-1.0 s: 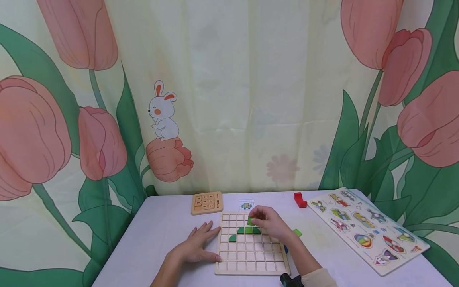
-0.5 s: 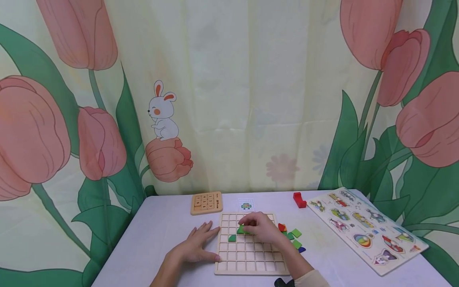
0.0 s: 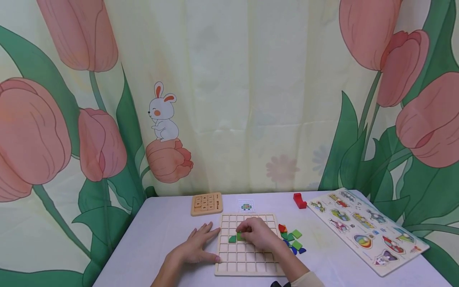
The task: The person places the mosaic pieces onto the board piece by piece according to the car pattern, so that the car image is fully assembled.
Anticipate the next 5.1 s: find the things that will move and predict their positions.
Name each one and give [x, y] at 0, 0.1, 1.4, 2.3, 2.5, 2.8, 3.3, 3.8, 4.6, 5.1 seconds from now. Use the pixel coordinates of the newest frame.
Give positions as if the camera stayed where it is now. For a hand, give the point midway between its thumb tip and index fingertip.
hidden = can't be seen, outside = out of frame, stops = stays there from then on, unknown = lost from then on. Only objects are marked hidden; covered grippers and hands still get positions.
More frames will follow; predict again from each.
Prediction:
orange square tile: [283, 226] [283, 226] [283, 226] [283, 226] [283, 226] [283, 226] [283, 227] [285, 228] [276, 218] [264, 218]
right hand: [240, 235] [240, 237] [252, 223] [282, 216] [284, 221] [286, 228] [286, 230] [289, 230] [279, 218] [267, 216]

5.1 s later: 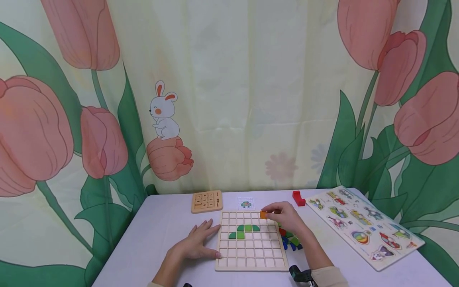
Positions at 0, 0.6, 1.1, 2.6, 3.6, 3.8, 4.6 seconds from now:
orange square tile: [264, 214] [251, 223] [248, 231] [248, 235] stops
right hand: [267, 213] [253, 222] [250, 230] [250, 235] [263, 217] [267, 216] [284, 221]

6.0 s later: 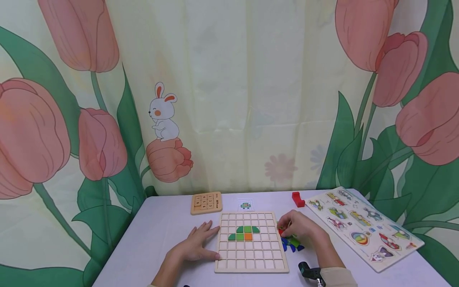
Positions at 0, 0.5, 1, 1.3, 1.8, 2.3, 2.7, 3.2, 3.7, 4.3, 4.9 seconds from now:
red quarter-circle tile: [282, 233] [281, 232] [281, 233] [281, 233] [282, 234] [272, 224] [263, 223] [259, 219] [256, 222] [255, 230] [256, 236]
right hand: [282, 234] [282, 234] [281, 233] [284, 235] [283, 236] [271, 225] [262, 223] [260, 223] [257, 223] [255, 230] [256, 235]

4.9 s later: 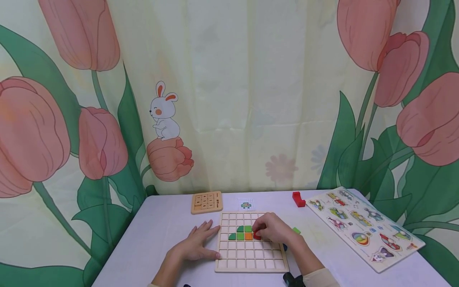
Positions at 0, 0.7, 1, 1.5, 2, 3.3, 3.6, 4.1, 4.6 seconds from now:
right hand: [256, 235] [257, 236] [262, 224] [273, 219] [280, 226] [284, 234] stops

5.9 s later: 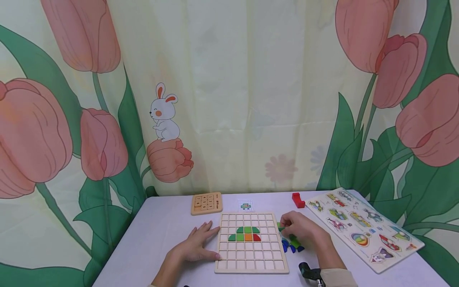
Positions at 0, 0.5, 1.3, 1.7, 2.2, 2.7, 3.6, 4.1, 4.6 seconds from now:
dark green quarter-circle tile: [281, 229] [268, 217] [262, 225] [264, 231] [265, 236] stops
right hand: [284, 233] [269, 220] [263, 224] [264, 230] [264, 234] [265, 238] [268, 220] [279, 219] [290, 229]

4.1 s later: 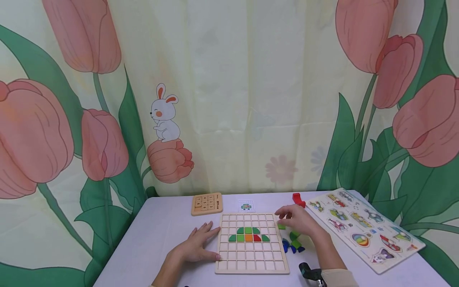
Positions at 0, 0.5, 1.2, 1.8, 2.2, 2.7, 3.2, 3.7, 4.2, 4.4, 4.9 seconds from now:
dark green quarter-circle tile: [293, 235] [293, 235] [290, 236] [289, 235] [289, 235] [288, 233] [274, 220] [249, 225] [237, 232] [235, 235] [233, 243]
right hand: [279, 220] [290, 230] [293, 237] [290, 236] [290, 237] [288, 235] [274, 220] [249, 224] [238, 231] [234, 234] [231, 244]

